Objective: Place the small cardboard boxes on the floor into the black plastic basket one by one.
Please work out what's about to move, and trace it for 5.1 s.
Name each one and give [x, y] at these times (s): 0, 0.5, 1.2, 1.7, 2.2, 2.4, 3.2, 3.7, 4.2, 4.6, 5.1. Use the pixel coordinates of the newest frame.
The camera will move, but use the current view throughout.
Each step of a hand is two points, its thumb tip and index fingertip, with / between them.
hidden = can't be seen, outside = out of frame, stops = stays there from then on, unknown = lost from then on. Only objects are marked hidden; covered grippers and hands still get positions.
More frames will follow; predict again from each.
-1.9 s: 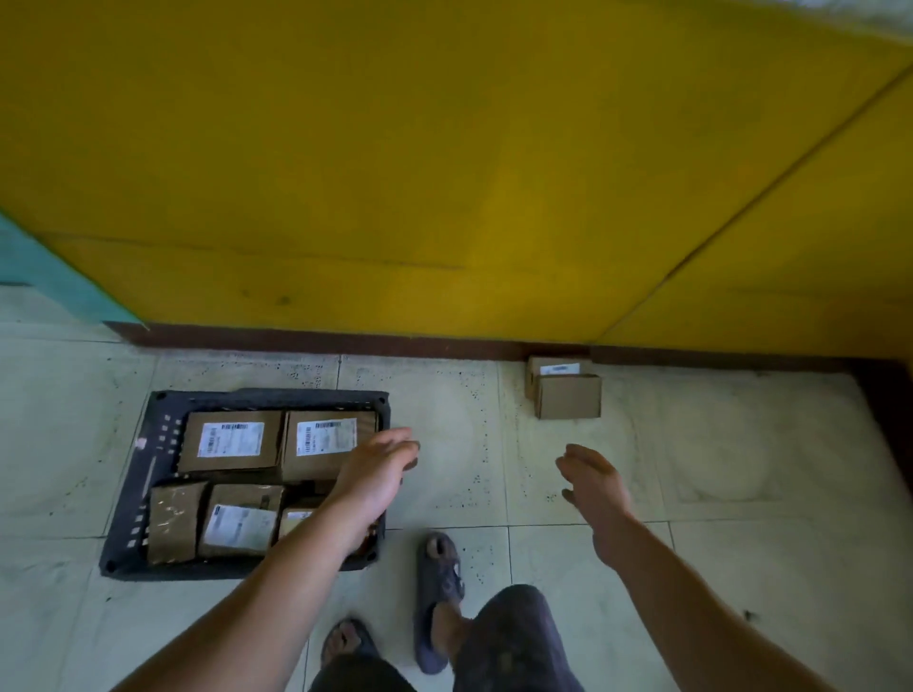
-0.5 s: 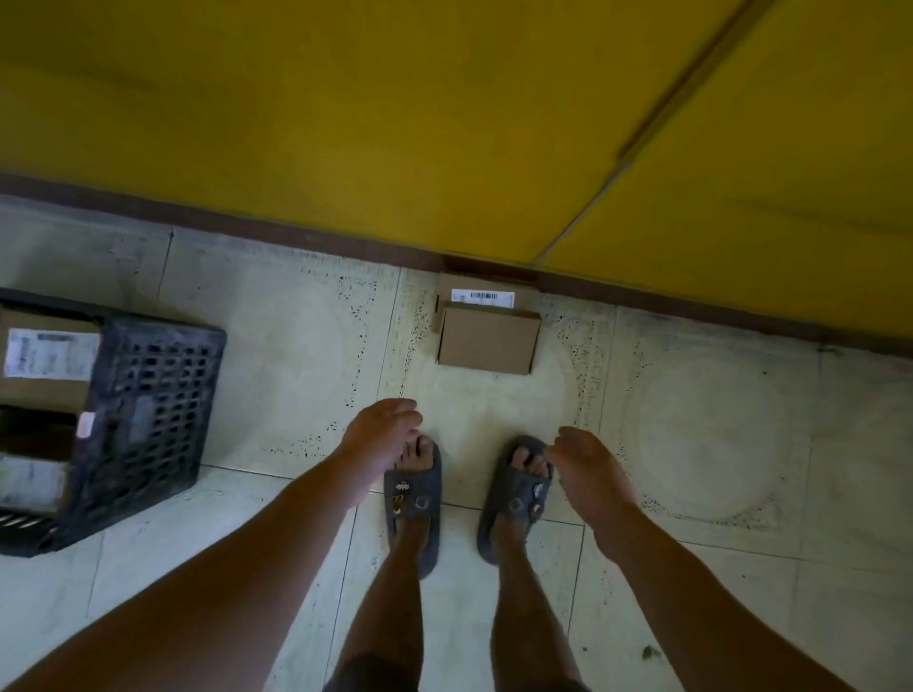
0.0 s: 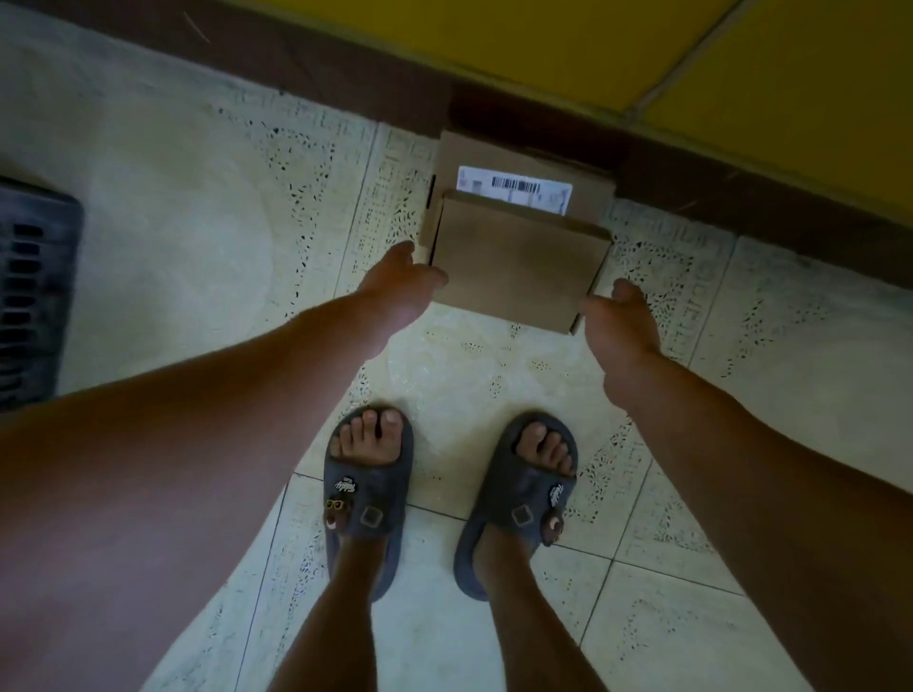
flat brown cardboard box with white label: [516, 264] [505, 318] hidden hidden hidden hidden hidden outside outside outside outside
left hand: [442, 274]/[411, 244] [440, 292]/[433, 280] unknown
right hand: [587, 301]/[614, 280] [597, 317]/[583, 315] unknown

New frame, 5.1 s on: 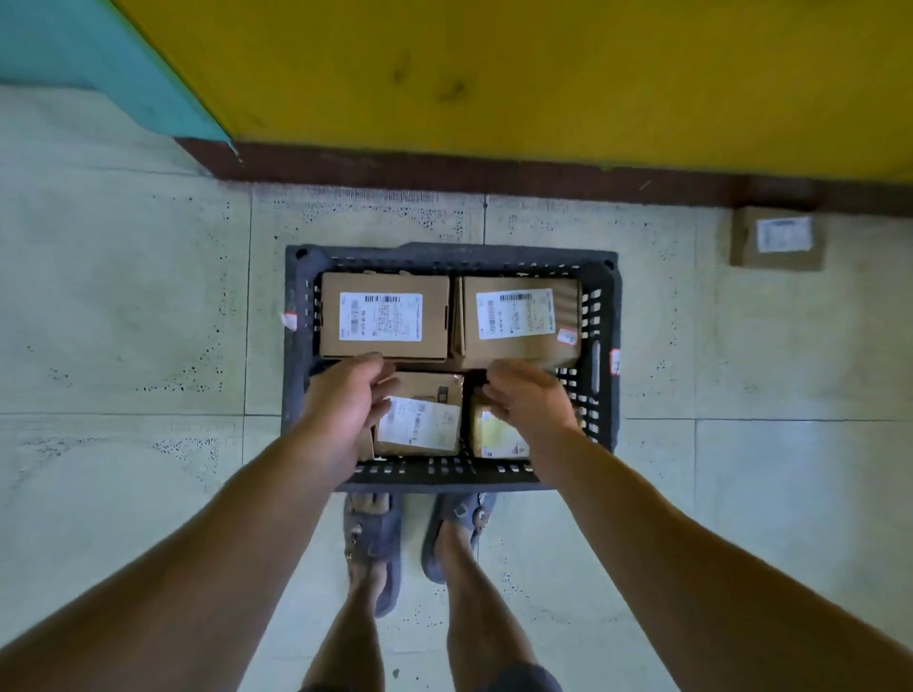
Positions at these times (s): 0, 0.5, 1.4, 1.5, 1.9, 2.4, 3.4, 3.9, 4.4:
flat brown cardboard box with tilted white label: [779, 238] [779, 238] [779, 238] [779, 238] [779, 238] [779, 238] outside outside outside
left hand: [381, 361]/[394, 359] outside outside outside outside [800, 260]/[764, 260] outside outside unknown
right hand: [493, 373]/[484, 368] outside outside outside outside [847, 282]/[840, 273] outside outside outside

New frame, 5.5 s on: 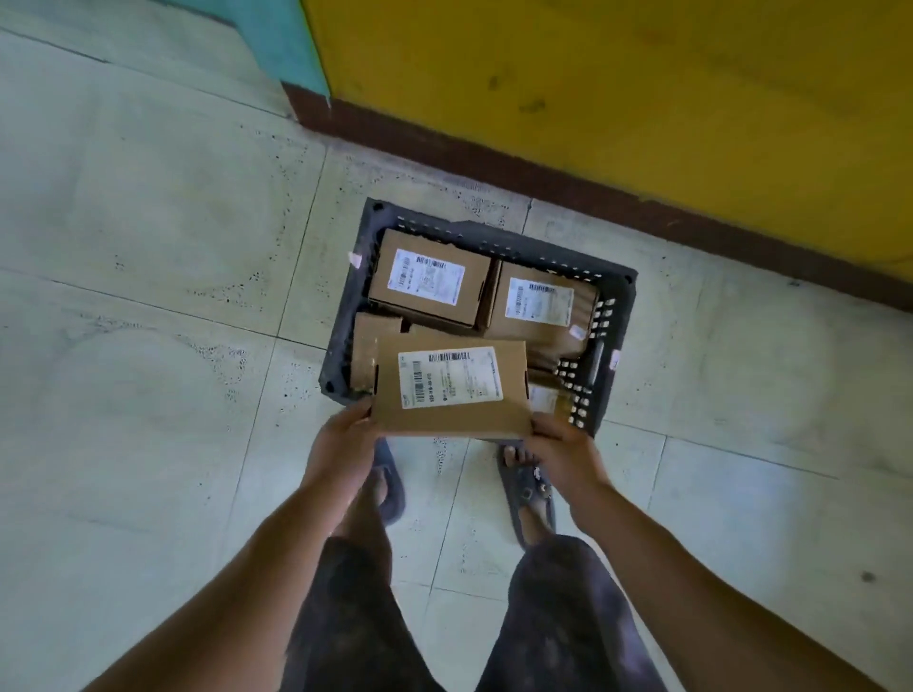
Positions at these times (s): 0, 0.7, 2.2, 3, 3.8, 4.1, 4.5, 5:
flat brown cardboard box with tilted white label: [451, 385] [427, 363] [425, 369] [425, 369] [425, 369] [418, 367] stops
left hand: [388, 407]/[398, 410] [381, 384]/[384, 374] [429, 357]/[424, 322] [438, 310]/[436, 276] [422, 367]/[434, 325] [414, 370]/[424, 318] [400, 360]/[391, 313] [399, 359]/[416, 308]
right hand: [522, 444]/[510, 432] [472, 409]/[462, 401] [506, 388]/[521, 376] [502, 342]/[513, 312] [474, 372]/[476, 367] [472, 374]/[475, 366] [464, 364]/[473, 345] [488, 389]/[502, 362]

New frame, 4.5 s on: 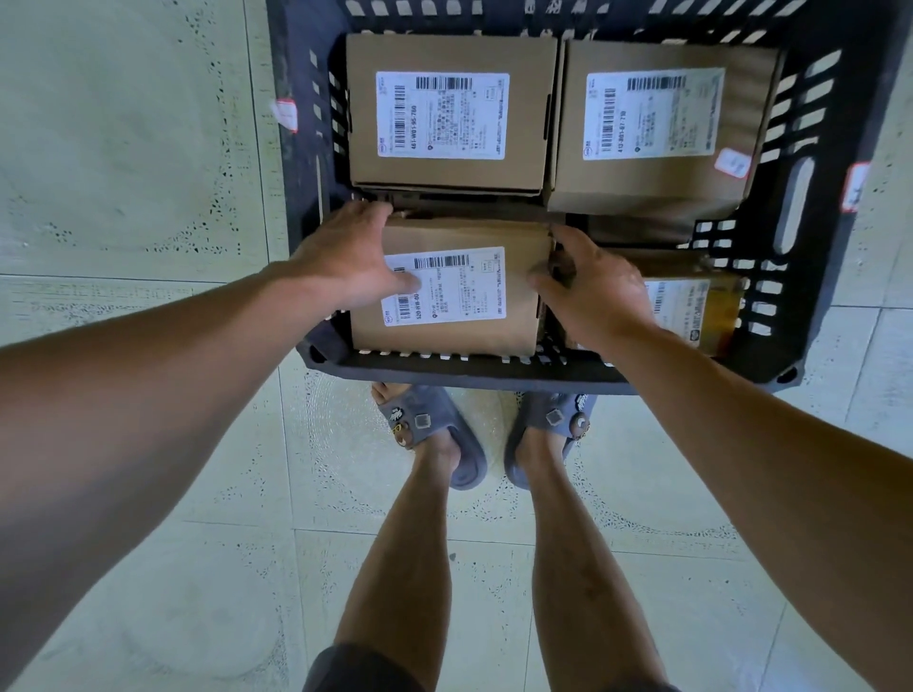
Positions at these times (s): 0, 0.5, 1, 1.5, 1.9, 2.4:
left hand: [422, 281]/[390, 202] [420, 280]/[427, 180] [446, 295]/[478, 211] [494, 204]/[477, 137] [486, 259]/[483, 232] [473, 300]/[471, 266]
right hand: [536, 262]/[545, 224] [587, 298]/[605, 242] [586, 296]/[601, 266] [624, 219]/[619, 158] [644, 255]/[615, 236] [642, 339]/[620, 284]

